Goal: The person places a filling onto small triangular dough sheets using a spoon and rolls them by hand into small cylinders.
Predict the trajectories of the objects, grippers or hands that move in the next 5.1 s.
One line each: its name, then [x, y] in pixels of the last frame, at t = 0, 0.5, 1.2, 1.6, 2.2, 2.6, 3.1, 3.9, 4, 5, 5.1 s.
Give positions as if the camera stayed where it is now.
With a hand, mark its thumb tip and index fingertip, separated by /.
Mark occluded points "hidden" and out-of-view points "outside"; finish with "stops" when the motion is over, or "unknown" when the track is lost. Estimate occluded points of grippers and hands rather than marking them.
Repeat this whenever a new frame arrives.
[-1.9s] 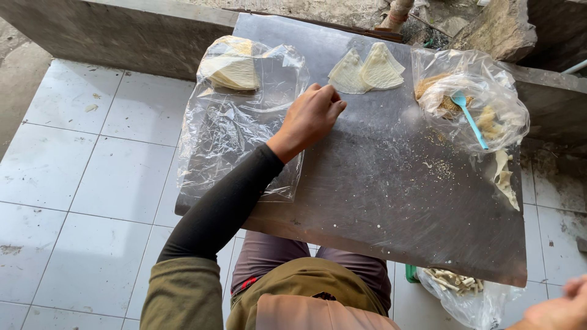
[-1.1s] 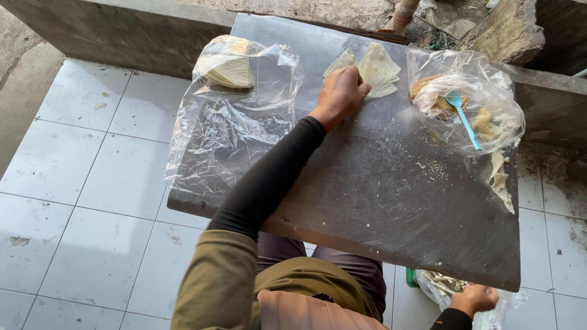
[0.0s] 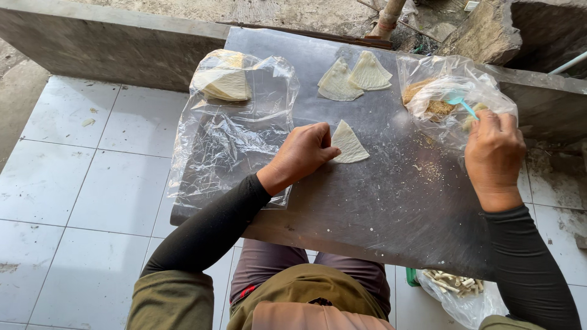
light blue plastic spoon: [467, 107] [472, 113] [375, 150] [361, 152] [456, 135] [451, 111] [455, 118] stops
left hand: [339, 150]/[323, 147] [331, 147]/[326, 140] [327, 148]/[324, 141] [324, 147]/[324, 141] [326, 142]/[327, 139] [332, 146]/[332, 138] [337, 152]/[334, 141] [339, 154]/[338, 146] [339, 154]/[338, 147] [344, 163]/[336, 154] [341, 169]/[339, 155]
right hand: [470, 123]/[478, 115] [489, 124]/[489, 125] [404, 156]/[401, 152] [386, 159]/[385, 154] [484, 155]/[485, 154] [446, 133]/[455, 125] [368, 161]/[360, 154] [348, 164]/[348, 149] [347, 163]/[348, 150] [352, 160]/[348, 150] [353, 158]/[349, 151]

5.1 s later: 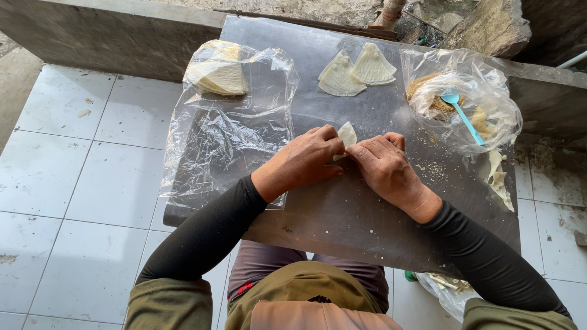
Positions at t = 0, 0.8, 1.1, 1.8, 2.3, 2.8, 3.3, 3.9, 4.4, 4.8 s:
left hand: [340, 167]/[338, 153] [340, 154]/[337, 148] [342, 157]/[336, 151] [341, 147]/[334, 144] [339, 143]/[333, 139] [337, 146]/[330, 140] [339, 143]/[333, 134] [339, 137]/[334, 133] [332, 109]/[323, 107] [331, 81]/[319, 80]
right hand: [353, 157]/[349, 149] [348, 164]/[348, 158] [348, 156]/[348, 151] [347, 154]/[349, 149] [348, 151]/[351, 143] [349, 148]/[350, 145] [360, 151]/[348, 132] [351, 145]/[347, 131] unknown

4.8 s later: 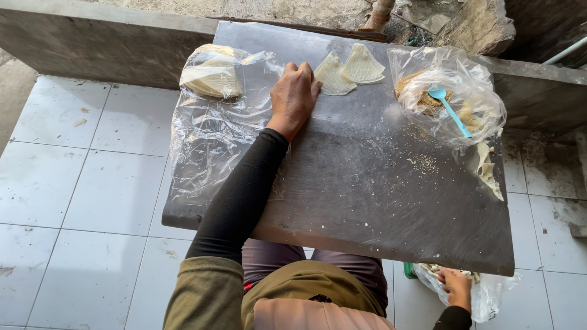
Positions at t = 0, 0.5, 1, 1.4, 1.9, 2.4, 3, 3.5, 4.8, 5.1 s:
light blue plastic spoon: [450, 111] [450, 111] [450, 111] [451, 104] [452, 107] [468, 111] [370, 176] [377, 176] [445, 108] [445, 108]
triangular dough sheet: [333, 78] [336, 103] [359, 166] [349, 176] [347, 170] [345, 169] [347, 173] [345, 171] stops
left hand: [320, 82]/[309, 81] [339, 98]/[330, 98] [351, 160]/[340, 158] [336, 164]/[332, 157] [333, 161]/[330, 155] [333, 163]/[330, 157] [335, 159]/[331, 155] [334, 157]/[332, 153] [338, 170]/[337, 160] [337, 172]/[338, 162]
right hand: [440, 257]/[438, 259] [501, 276]/[507, 270] [542, 192]/[553, 178] [457, 122]/[466, 112] [470, 120]/[471, 118] [494, 127]/[490, 125] [399, 190]/[399, 182] [411, 199]/[412, 190] [379, 183]/[368, 177] [367, 180]/[362, 172]

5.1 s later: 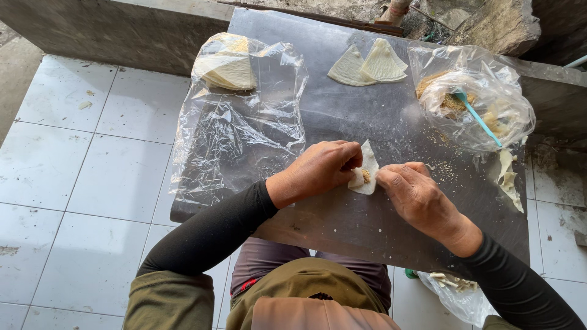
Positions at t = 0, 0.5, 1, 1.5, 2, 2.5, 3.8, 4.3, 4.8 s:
triangular dough sheet: [365, 171] [362, 169] [365, 166] [364, 161] [367, 167] [366, 160] [364, 158] [361, 141] [361, 138]
left hand: [352, 173]/[353, 163] [353, 173]/[354, 165] [354, 187]/[356, 176] [356, 185]/[355, 173] [359, 168]/[354, 163] [356, 173]/[352, 169] [358, 160]/[350, 157] [356, 144]/[358, 136] [353, 141]/[352, 136]
right hand: [383, 183]/[380, 175] [366, 186]/[370, 175] [370, 193]/[367, 177] [370, 180]/[368, 171] [367, 176]/[368, 167] [364, 176]/[366, 168] [374, 173]/[370, 162] [378, 141]/[366, 120] [366, 142]/[363, 134]

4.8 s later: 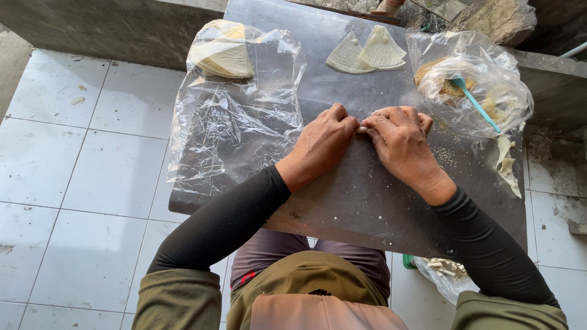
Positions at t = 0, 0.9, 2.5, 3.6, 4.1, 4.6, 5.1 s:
triangular dough sheet: [362, 129] [573, 273] hidden hidden hidden hidden hidden
triangular dough sheet: [347, 56] [347, 56] [347, 56] [368, 58] [369, 135] [373, 142] [373, 142]
left hand: [354, 132]/[353, 127] [370, 141]/[363, 135] [334, 93]/[336, 81] [331, 85]/[333, 76] [358, 131]/[350, 124] [355, 143]/[352, 130] [357, 144]/[354, 130]
right hand: [367, 133]/[364, 125] [566, 264]/[564, 277] [496, 153]/[498, 145] [375, 68]/[382, 50] [368, 161]/[364, 147] [475, 117]/[489, 103] [479, 107]/[484, 100]

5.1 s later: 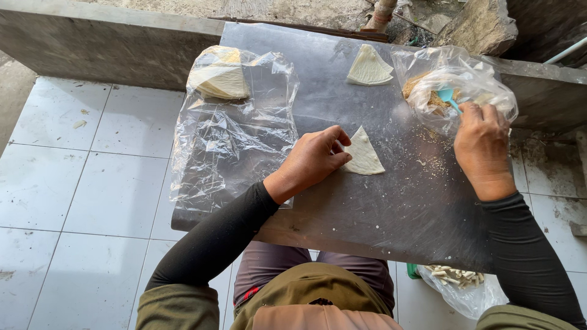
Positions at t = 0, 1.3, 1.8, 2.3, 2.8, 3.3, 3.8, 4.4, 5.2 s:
light blue plastic spoon: [454, 105] [376, 157] [453, 133] [457, 108] stops
left hand: [349, 156]/[345, 144] [345, 153]/[344, 145] [345, 151]/[343, 144] [344, 158]/[346, 147] [352, 156]/[350, 148] [354, 159]/[353, 148] [355, 160]/[354, 149] [354, 162]/[355, 156] [356, 172]/[352, 164]
right hand: [463, 116]/[467, 109] [399, 170]/[394, 161] [471, 153]/[471, 146] [431, 148]/[433, 132] [387, 173]/[380, 163] [389, 166]/[384, 159] [381, 161]/[373, 154] [366, 173]/[365, 159] [370, 169]/[365, 159]

